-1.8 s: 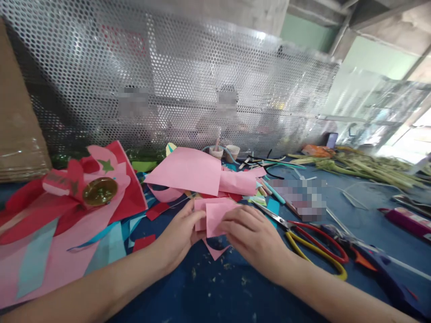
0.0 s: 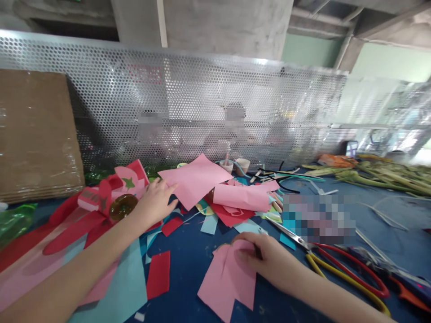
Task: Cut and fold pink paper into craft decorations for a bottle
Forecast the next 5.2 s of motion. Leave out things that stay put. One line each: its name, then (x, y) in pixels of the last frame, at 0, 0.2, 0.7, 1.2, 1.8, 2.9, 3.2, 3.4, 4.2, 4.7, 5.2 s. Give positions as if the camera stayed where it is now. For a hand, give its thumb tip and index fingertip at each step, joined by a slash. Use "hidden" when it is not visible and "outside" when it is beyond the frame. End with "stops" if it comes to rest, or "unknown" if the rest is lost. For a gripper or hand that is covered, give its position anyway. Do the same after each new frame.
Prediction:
pink paper petal cutouts: (229, 278) (233, 273) (246, 273) (243, 292) (239, 305) (239, 305) (239, 305) (239, 305) outside (173, 238) (169, 233)
large pink paper sheet: (195, 180) (206, 176) (198, 184) stops
bottle wrapped in pink paper: (239, 197) (239, 197) (246, 193) (238, 181) (236, 171) (229, 172) (229, 188) (229, 206) stops
red paper sheet: (230, 214) (230, 214) (230, 214) (230, 214) (230, 207) (279, 160) (240, 193) (257, 251) (290, 244) (286, 234) outside
left hand: (175, 198)/(180, 185) (188, 190)/(197, 179) (237, 201)/(246, 182) (235, 194)/(236, 174) (231, 183)/(229, 161) (225, 184)/(219, 167) (226, 193)/(228, 179) (230, 193)/(230, 195) (206, 311)/(235, 278) (170, 231)/(184, 213) (246, 281)/(234, 268)
right hand: (243, 254)/(233, 253) (247, 254)/(233, 252) (244, 247)/(236, 245) (249, 266)/(228, 247) (243, 238)/(231, 233) (307, 154)/(303, 156) (299, 219)/(290, 216) (308, 280)/(280, 280) (313, 246)/(303, 236) (324, 247)/(315, 233) unknown

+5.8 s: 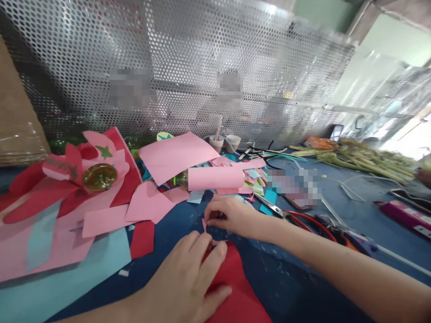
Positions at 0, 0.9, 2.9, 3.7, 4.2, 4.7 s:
bottle wrapped in pink paper: (213, 179) (213, 179) (211, 142) (199, 197) (196, 181) (191, 189)
red paper sheet: (232, 287) (230, 284) (238, 255) stops
left hand: (226, 288)/(223, 247) (204, 258)/(232, 239) (212, 149)/(203, 133) (193, 204)/(199, 177) (186, 188)/(190, 166) (210, 238)/(218, 203)
right hand: (209, 223)/(206, 222) (245, 188)/(239, 190) (252, 178)/(245, 174) (219, 177)/(216, 169) (254, 170)/(249, 162) (228, 242)/(224, 213)

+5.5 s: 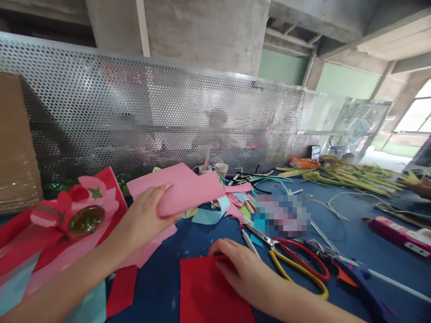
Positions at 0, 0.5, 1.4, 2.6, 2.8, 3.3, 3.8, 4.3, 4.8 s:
bottle wrapped in pink paper: (187, 195) (201, 195) (197, 204) stops
red paper sheet: (212, 292) (212, 292) (209, 263) (211, 309) (205, 296) (210, 292) (210, 286) (210, 261) (207, 264)
left hand: (179, 209)/(171, 183) (198, 205)/(195, 187) (197, 234)/(203, 231) (198, 267)/(204, 254) (191, 260)/(197, 258) (190, 259)/(196, 271) (185, 260)/(192, 256) (194, 237)/(197, 232) (192, 238)/(196, 236)
right hand: (224, 264)/(210, 265) (225, 260)/(209, 254) (223, 234)/(221, 229) (229, 269)/(216, 254) (231, 264)/(222, 256) (237, 257)/(221, 264) (238, 260)/(222, 250) (229, 233)/(230, 232) (227, 243)/(221, 238)

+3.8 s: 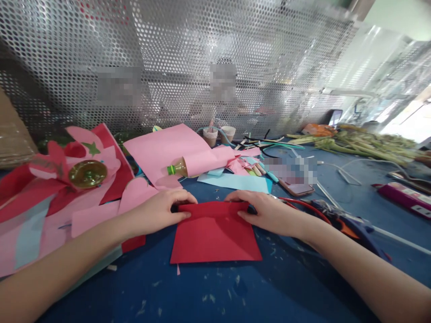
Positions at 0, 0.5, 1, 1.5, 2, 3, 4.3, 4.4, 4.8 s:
red paper sheet: (215, 233) (218, 211) (215, 213) (217, 216) (213, 210) (211, 232) (212, 233) (213, 236) (215, 229)
left hand: (189, 213)/(195, 209) (198, 191)/(200, 188) (195, 192)/(199, 192) (191, 194)/(200, 196) (195, 207)/(197, 198) (197, 215)/(200, 222) (199, 217)/(196, 223) (200, 218)/(197, 222) (202, 221)/(204, 203)
right hand: (241, 213)/(225, 205) (236, 188)/(236, 189) (233, 197)/(226, 193) (244, 207)/(226, 202) (247, 173)/(229, 182) (227, 205)/(224, 216) (225, 215)/(224, 216) (225, 214)/(224, 219) (225, 208)/(226, 219)

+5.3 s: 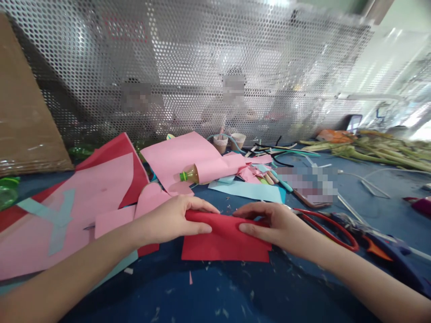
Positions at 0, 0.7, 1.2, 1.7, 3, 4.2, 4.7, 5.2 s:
red paper sheet: (226, 238) (227, 247) (227, 256) (228, 256) (230, 264) (232, 253) (227, 246) (220, 221)
left hand: (213, 228)/(217, 216) (220, 232)/(219, 233) (219, 235)/(218, 242) (218, 237)/(218, 241) (223, 235)/(215, 253) (216, 226)/(216, 232) (211, 219)/(209, 229) (203, 203)/(199, 214)
right hand: (238, 225)/(233, 221) (238, 228)/(241, 239) (239, 227)/(248, 251) (241, 231)/(257, 250) (235, 240)/(231, 241) (238, 228)/(256, 253) (242, 221)/(260, 241) (247, 199)/(252, 216)

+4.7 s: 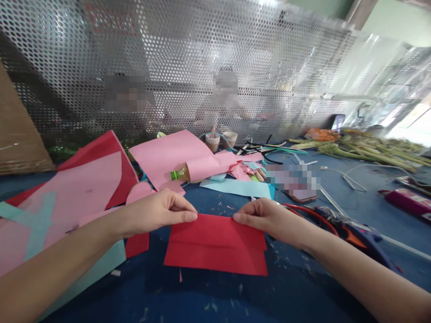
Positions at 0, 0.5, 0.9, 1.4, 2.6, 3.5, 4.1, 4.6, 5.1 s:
red paper sheet: (216, 244) (209, 219) (213, 254) (205, 194) (216, 187) (214, 187) (220, 193) (209, 183) (222, 192)
left hand: (200, 218)/(199, 228) (192, 202)/(190, 213) (215, 230)/(215, 230) (205, 197)/(211, 188) (207, 202)/(207, 196) (212, 204)/(210, 203) (218, 216)/(215, 212) (213, 203)/(210, 200) (219, 213)/(217, 211)
right hand: (230, 219)/(248, 238) (235, 197)/(241, 214) (242, 189)/(234, 213) (226, 215)/(221, 203) (234, 198)/(233, 199) (231, 203)/(229, 203) (228, 209)/(224, 201) (254, 180)/(255, 186) (228, 209)/(223, 200)

